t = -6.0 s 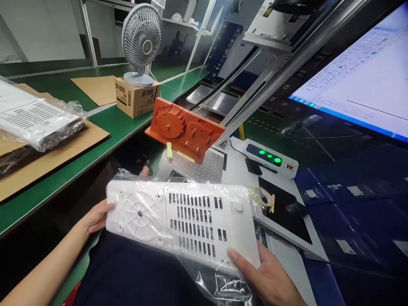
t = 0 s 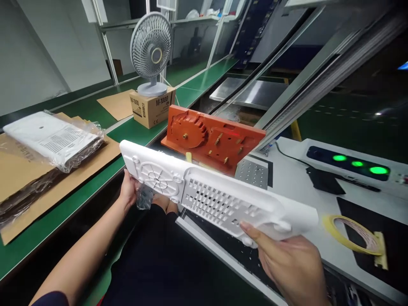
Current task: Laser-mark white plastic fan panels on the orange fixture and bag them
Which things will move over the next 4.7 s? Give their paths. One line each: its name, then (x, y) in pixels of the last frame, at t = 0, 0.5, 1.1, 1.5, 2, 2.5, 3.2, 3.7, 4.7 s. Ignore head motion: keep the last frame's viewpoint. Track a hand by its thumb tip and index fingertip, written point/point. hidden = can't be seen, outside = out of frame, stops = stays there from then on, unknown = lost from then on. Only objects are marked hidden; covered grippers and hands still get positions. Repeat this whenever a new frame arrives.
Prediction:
white plastic fan panel: hidden (212, 148) (210, 143) (211, 141) (211, 141) (208, 142) (213, 136) (208, 137) (208, 137)
clear plastic bag: hidden (161, 166) (168, 160) (167, 159) (166, 160) (168, 159) (164, 162) (158, 188) (159, 191)

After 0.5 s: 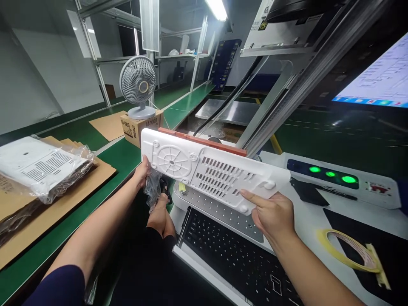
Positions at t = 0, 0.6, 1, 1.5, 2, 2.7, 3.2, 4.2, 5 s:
white plastic fan panel: (201, 168) (199, 163) (199, 161) (199, 160) (197, 160) (201, 157) (196, 157) stops
clear plastic bag: (153, 187) (160, 180) (159, 179) (158, 180) (160, 179) (156, 182) (151, 211) (152, 213) (151, 217)
left hand: (145, 154)/(154, 159) (148, 149)/(157, 155) (149, 148)/(157, 154) (151, 148)/(156, 157) (151, 146)/(158, 156) (152, 170)/(149, 167) (150, 226)/(149, 226) (151, 241)/(149, 245) (152, 240)/(150, 247)
right hand: (238, 187)/(248, 182) (231, 178)/(240, 174) stops

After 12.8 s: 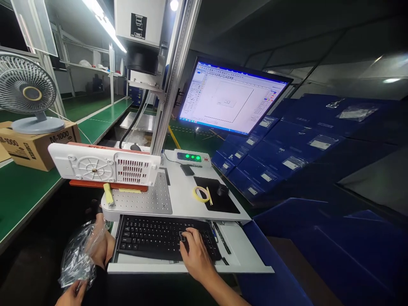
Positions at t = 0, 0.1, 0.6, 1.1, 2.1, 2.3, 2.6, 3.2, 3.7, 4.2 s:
clear plastic bag: (82, 253) (83, 253) (82, 254) (80, 254) (81, 254) (80, 255) (58, 255) (65, 206) (72, 200) (68, 203)
left hand: (84, 277)/(87, 282) (84, 277)/(86, 283) (82, 274)/(85, 290) (84, 277)/(84, 291) (76, 279)/(78, 279) (74, 276)/(77, 280) (43, 260)/(46, 261) (52, 185)/(35, 183) (69, 173)/(68, 163) (57, 181)/(62, 167)
right hand: (184, 241)/(182, 235) (184, 241)/(182, 235) (181, 242)/(182, 234) (181, 242)/(182, 234) (181, 242)/(182, 235) (181, 242)/(182, 235) (181, 244)/(180, 235) (156, 194)/(162, 186) (150, 175)/(153, 173) (151, 178)/(154, 173)

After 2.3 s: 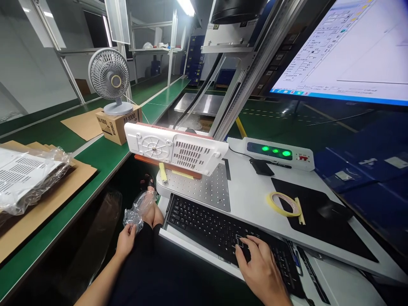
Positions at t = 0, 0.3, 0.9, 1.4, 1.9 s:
clear plastic bag: (138, 212) (127, 206) (131, 174) stops
left hand: (135, 224)/(136, 227) (119, 205)/(120, 207) (125, 156)/(115, 153) (134, 149)/(134, 140) (127, 154)/(130, 143)
right hand: (238, 246)/(240, 240) (238, 248)/(239, 239) (213, 184)/(221, 178) (207, 163)/(210, 161) (209, 166)/(213, 162)

